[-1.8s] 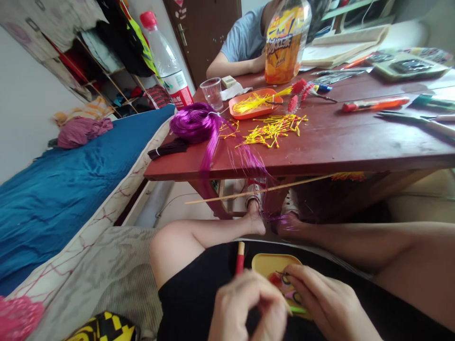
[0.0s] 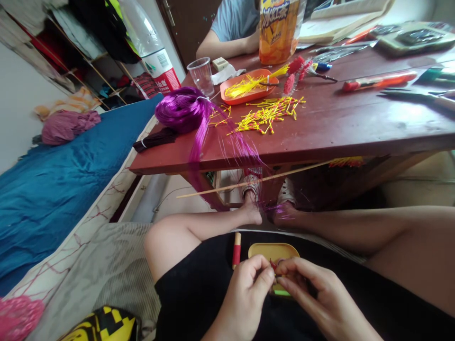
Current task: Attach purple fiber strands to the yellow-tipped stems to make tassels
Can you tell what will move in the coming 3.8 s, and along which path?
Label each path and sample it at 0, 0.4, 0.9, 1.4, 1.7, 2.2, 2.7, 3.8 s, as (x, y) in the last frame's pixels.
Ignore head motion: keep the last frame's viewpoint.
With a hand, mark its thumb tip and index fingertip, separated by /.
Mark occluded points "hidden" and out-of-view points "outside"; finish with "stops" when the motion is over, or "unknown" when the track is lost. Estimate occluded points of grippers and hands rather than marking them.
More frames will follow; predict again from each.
left hand: (274, 265)/(270, 284) (275, 262)/(274, 281) (276, 262)/(272, 285) (275, 269)/(274, 289) (268, 265)/(269, 287) (274, 270)/(271, 294) stops
right hand: (276, 277)/(277, 285) (277, 279)/(277, 287) (279, 275)/(281, 286) (280, 273)/(278, 283) (281, 275)/(281, 289) (278, 285)/(280, 299) (275, 286)/(274, 292) (282, 284)/(273, 289)

